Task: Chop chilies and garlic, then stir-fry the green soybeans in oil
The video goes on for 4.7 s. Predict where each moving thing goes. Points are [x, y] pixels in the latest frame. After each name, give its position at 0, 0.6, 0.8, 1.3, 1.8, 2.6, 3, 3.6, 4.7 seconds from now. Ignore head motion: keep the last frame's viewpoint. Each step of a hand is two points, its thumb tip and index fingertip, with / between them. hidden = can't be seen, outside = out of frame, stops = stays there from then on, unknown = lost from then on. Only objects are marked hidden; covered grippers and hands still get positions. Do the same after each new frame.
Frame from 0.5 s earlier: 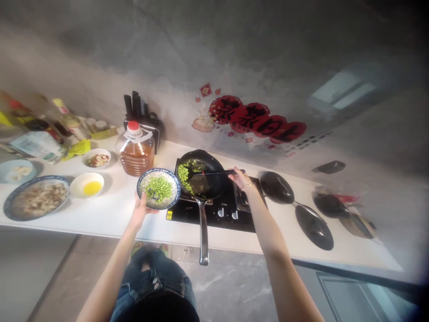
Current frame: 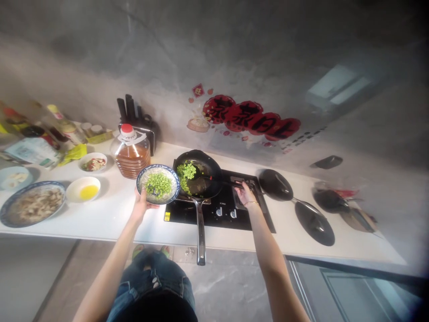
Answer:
blue-rimmed plate of green soybeans: [158, 184] [169, 183] [166, 185] [154, 184] [148, 185] [157, 187] [165, 184] [164, 184] [150, 189]
black long-handled spatula: [214, 179] [217, 179] [219, 175] [229, 188] [208, 178] [210, 179] [220, 180] [224, 178] [205, 175]
left hand: [146, 186]/[141, 182] [157, 184]/[152, 181] [154, 185]/[150, 181] [140, 187]/[139, 182] [134, 189]/[135, 185] [143, 189]/[139, 184] [153, 184]/[148, 180] [151, 186]/[148, 182] [136, 193]/[133, 187]
right hand: [240, 181]/[239, 183] [255, 182]/[249, 180] [259, 181]/[252, 180] [252, 177]/[249, 182] [227, 176]/[227, 179] [233, 183]/[233, 185] [255, 189]/[250, 190] [262, 186]/[258, 190] [226, 174]/[226, 177]

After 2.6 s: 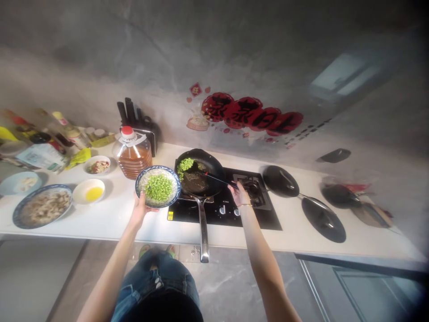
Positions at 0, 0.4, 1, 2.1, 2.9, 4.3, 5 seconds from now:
blue-rimmed plate of green soybeans: [158, 187] [166, 184] [166, 184] [152, 189] [164, 183] [150, 188] [151, 192]
black long-handled spatula: [212, 177] [221, 178] [225, 175] [206, 174] [222, 178] [210, 179] [205, 151]
left hand: [145, 189]/[141, 185] [155, 184]/[150, 181] [153, 186]/[150, 183] [138, 193]/[136, 188] [152, 185]/[147, 180] [135, 193]/[135, 188] [136, 196]/[136, 191]
right hand: [235, 180]/[235, 182] [257, 186]/[252, 186] [263, 182]/[260, 186] [228, 172]/[228, 174] [254, 187]/[251, 188] [233, 175]/[231, 179] [214, 136]/[214, 139]

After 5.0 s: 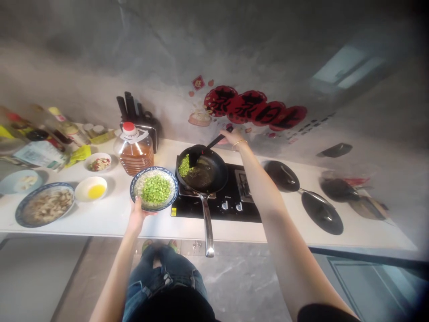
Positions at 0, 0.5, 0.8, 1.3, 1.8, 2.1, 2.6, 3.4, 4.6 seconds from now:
blue-rimmed plate of green soybeans: [154, 189] [153, 188] [154, 188] [158, 186] [166, 182] [171, 180] [164, 182] [154, 188] [157, 189]
black long-handled spatula: [208, 147] [221, 171] [210, 167] [208, 167] [223, 171] [223, 171] [226, 168] [212, 152] [208, 164]
left hand: [139, 194]/[139, 188] [138, 194]/[138, 189] [140, 192]/[138, 187] [144, 189]/[140, 185] [154, 183]/[149, 179] [159, 182]/[155, 178] [150, 185]/[149, 180] [140, 193]/[140, 188] [144, 192]/[141, 188]
right hand: [217, 131]/[217, 134] [242, 158]/[240, 162] [230, 160]/[230, 163] [233, 163]/[232, 166] [252, 173]/[250, 176] [263, 171]/[260, 172] [262, 169]/[262, 173] [215, 148]/[215, 150] [229, 154]/[228, 157]

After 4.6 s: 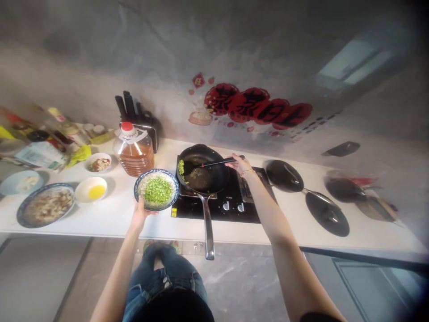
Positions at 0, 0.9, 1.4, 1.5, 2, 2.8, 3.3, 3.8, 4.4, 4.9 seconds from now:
blue-rimmed plate of green soybeans: [157, 190] [160, 187] [163, 184] [164, 184] [165, 186] [153, 189] [156, 192] [157, 190] [158, 191] [167, 186]
black long-handled spatula: [209, 165] [209, 167] [223, 168] [224, 167] [219, 171] [213, 166] [209, 162] [209, 163] [211, 168] [222, 171]
left hand: [143, 194]/[141, 189] [147, 189]/[143, 186] [150, 187]/[146, 183] [151, 186]/[147, 182] [151, 189]/[150, 185] [139, 195]/[139, 189] [141, 197]/[140, 192] [142, 196]/[140, 189] [144, 194]/[142, 189] [154, 188]/[151, 184]
right hand: [231, 154]/[229, 157] [235, 161]/[233, 163] [254, 166]/[251, 170] [258, 166]/[255, 169] [260, 173]/[255, 175] [234, 154]/[233, 159] [233, 151]/[232, 153] [234, 153]/[232, 156] [238, 166]/[237, 167] [259, 170]/[256, 172]

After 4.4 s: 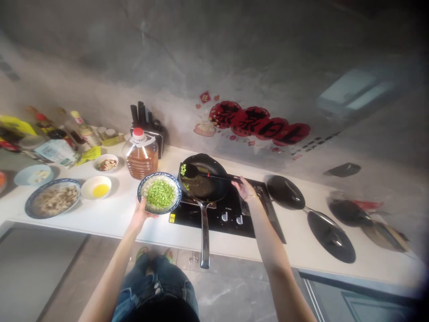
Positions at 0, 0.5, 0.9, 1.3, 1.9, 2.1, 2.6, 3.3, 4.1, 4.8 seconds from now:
blue-rimmed plate of green soybeans: [160, 193] [169, 189] [168, 188] [153, 189] [156, 193] [156, 194] [159, 193] [163, 190] [163, 187] [142, 195]
black long-handled spatula: [212, 176] [222, 179] [223, 177] [224, 190] [217, 175] [211, 173] [211, 171] [213, 174] [204, 178] [215, 181]
left hand: [146, 195]/[145, 190] [156, 189]/[153, 186] [154, 190]/[152, 186] [139, 193]/[141, 188] [142, 196]/[144, 192] [142, 197]/[142, 192] [145, 196]/[144, 191] [152, 189]/[149, 187] [151, 186]/[149, 185] [128, 199]/[135, 197]
right hand: [238, 176]/[237, 177] [258, 181]/[255, 183] [266, 179]/[263, 182] [247, 183]/[247, 187] [239, 169]/[238, 173] [232, 167]/[231, 170] [233, 165]/[232, 169] [239, 168]/[238, 170] [235, 176]/[230, 176] [238, 172]/[237, 176]

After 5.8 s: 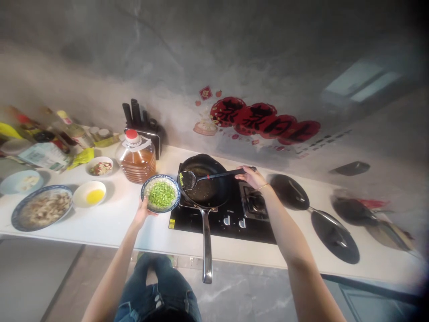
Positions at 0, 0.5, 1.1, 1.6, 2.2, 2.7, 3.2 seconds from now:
blue-rimmed plate of green soybeans: [161, 194] [158, 192] [129, 212] [132, 209] stops
black long-handled spatula: [214, 176] [200, 181] [217, 192] [215, 200] [216, 196] [220, 194] [216, 190]
blue-rimmed plate of pale meat pieces: [43, 207] [43, 207] [43, 207] [43, 207] hidden hidden [119, 245]
left hand: [148, 194]/[146, 190] [144, 194]/[143, 191] [116, 218]/[112, 214] [113, 218]/[115, 215] unknown
right hand: [240, 165]/[240, 168] [229, 175]/[229, 173] [244, 201]/[244, 202] [224, 223]/[220, 217] [223, 211]/[226, 208] [227, 222]/[229, 227] [225, 222]/[225, 223]

